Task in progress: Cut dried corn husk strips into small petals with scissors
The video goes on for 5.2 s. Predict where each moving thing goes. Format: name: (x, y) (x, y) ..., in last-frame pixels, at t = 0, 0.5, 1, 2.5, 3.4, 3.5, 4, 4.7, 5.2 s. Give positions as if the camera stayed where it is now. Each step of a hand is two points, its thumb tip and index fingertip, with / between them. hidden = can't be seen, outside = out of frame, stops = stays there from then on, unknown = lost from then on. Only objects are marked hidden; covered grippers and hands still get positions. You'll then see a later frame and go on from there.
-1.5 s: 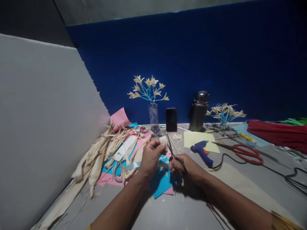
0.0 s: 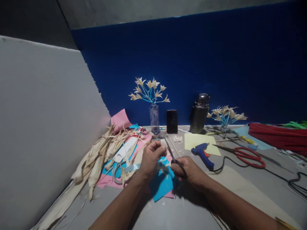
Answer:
black-handled scissors: (174, 160) (179, 152) (187, 147) (174, 162) (175, 163) (176, 158) (188, 147) stops
small corn husk petal piece: (164, 144) (163, 149) (175, 157) (158, 145) (157, 144) (158, 145) (176, 152) (176, 155) (179, 158)
left hand: (167, 146)/(164, 149) (165, 146)/(163, 149) (175, 156)/(170, 158) (162, 145)/(157, 147) (162, 145)/(157, 146) (161, 144)/(157, 145) (176, 152)/(170, 154) (180, 157)/(175, 160) (180, 162)/(176, 163)
right hand: (169, 166)/(179, 177) (172, 158)/(179, 169) (177, 154)/(181, 160) (171, 171)/(183, 179) (171, 171)/(184, 182) (171, 165)/(180, 176) (176, 154)/(178, 151) (177, 154)/(179, 150) (179, 159)/(178, 156)

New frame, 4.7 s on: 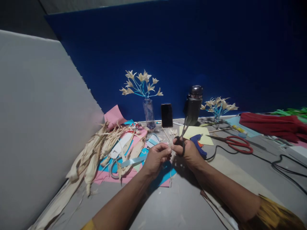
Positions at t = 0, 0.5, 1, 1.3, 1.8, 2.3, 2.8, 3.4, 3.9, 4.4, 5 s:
black-handled scissors: (181, 139) (180, 139) (179, 140) (181, 138) (183, 136) (186, 133) (188, 130) (169, 148) (168, 151) (168, 151) (177, 142)
small corn husk petal piece: (170, 148) (172, 150) (170, 152) (170, 152) (171, 154) (170, 154) (169, 151) (161, 136) (160, 137) (160, 137) (166, 146)
left hand: (173, 149)/(169, 152) (173, 154)/(170, 155) (170, 154)/(166, 154) (171, 155)/(166, 154) (172, 157)/(167, 157) (171, 156)/(167, 157) (170, 151)/(166, 151) (164, 142)/(159, 142) (164, 142)/(159, 143) (164, 143)/(159, 143) (167, 145)/(162, 146)
right hand: (171, 146)/(173, 143) (172, 150)/(172, 148) (169, 153)/(171, 148) (172, 150)/(173, 146) (174, 147)/(174, 145) (178, 142)/(180, 143) (179, 140)/(183, 140) (165, 151)/(165, 160) (162, 156)/(170, 165) (162, 154)/(170, 167) (165, 150)/(169, 149)

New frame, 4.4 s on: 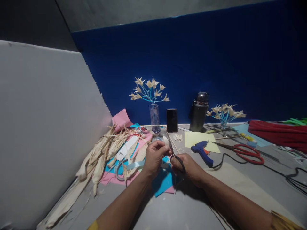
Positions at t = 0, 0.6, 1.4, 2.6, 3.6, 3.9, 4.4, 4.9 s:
black-handled scissors: (174, 156) (183, 147) (185, 146) (185, 146) (173, 159) (173, 159) (174, 160) (186, 144)
small corn husk petal piece: (166, 141) (172, 151) (173, 152) (173, 154) (162, 145) (162, 144) (161, 143) (172, 149)
left hand: (170, 147)/(165, 147) (173, 150)/(168, 151) (172, 149)/(167, 153) (171, 149)/(171, 152) (166, 146)/(162, 149) (165, 146)/(162, 150) (164, 146)/(162, 148) (172, 149)/(168, 153)
right hand: (168, 158)/(176, 172) (171, 154)/(175, 154) (175, 154)/(177, 152) (175, 157)/(177, 154) (169, 165)/(175, 175) (169, 167)/(176, 175) (169, 168)/(178, 177) (174, 153)/(177, 149)

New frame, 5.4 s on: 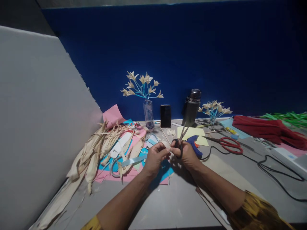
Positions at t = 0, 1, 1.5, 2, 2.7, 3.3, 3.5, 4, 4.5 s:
black-handled scissors: (180, 141) (176, 139) (166, 151) (166, 152) (171, 151) (167, 151) (167, 151) (167, 151) (170, 146)
small corn husk petal piece: (168, 147) (167, 147) (161, 141) (161, 143) (170, 150) (167, 144) (166, 144) (166, 146) (168, 154)
left hand: (171, 149)/(167, 151) (167, 144)/(163, 147) (164, 142)/(160, 147) (164, 142)/(159, 146) (172, 150)/(168, 153) (167, 146)/(163, 150) (165, 145)/(162, 148) (166, 148)/(162, 151) (168, 155)/(165, 157)
right hand: (169, 149)/(172, 146) (171, 143)/(171, 150) (163, 155)/(168, 165) (161, 157)/(169, 167) (165, 162)/(169, 161) (166, 160)/(167, 157) (166, 160)/(169, 159) (166, 156)/(171, 158) (172, 151)/(175, 154)

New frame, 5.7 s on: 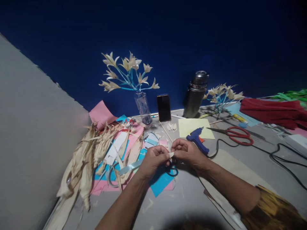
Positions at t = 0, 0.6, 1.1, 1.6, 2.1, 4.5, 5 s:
black-handled scissors: (171, 165) (171, 165) (171, 165) (171, 165) (171, 165) (165, 166) (165, 160)
small corn husk petal piece: (171, 155) (174, 156) (175, 161) (174, 155) (172, 143) hidden hidden
left hand: (172, 155)/(168, 158) (177, 158)/(174, 159) (176, 165)/(171, 165) (161, 153)/(166, 155) (167, 152)/(164, 154) unknown
right hand: (174, 155)/(174, 149) (174, 157)/(178, 152) (180, 162)/(179, 157) (181, 159)/(182, 153) (179, 150)/(181, 145) (171, 173)/(170, 166) (170, 167)/(169, 165)

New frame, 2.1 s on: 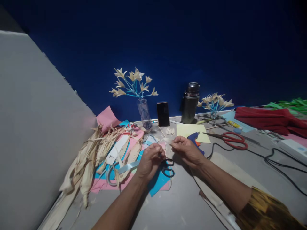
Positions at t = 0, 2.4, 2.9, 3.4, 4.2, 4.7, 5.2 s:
black-handled scissors: (164, 165) (161, 165) (161, 159) (177, 136) (180, 132) (180, 134) (174, 140)
right hand: (173, 146)/(176, 144) (167, 172)/(167, 166) (166, 165)/(165, 163) (176, 140)/(173, 144) (177, 136)/(176, 140) (178, 137)/(175, 140) (171, 145)/(170, 149)

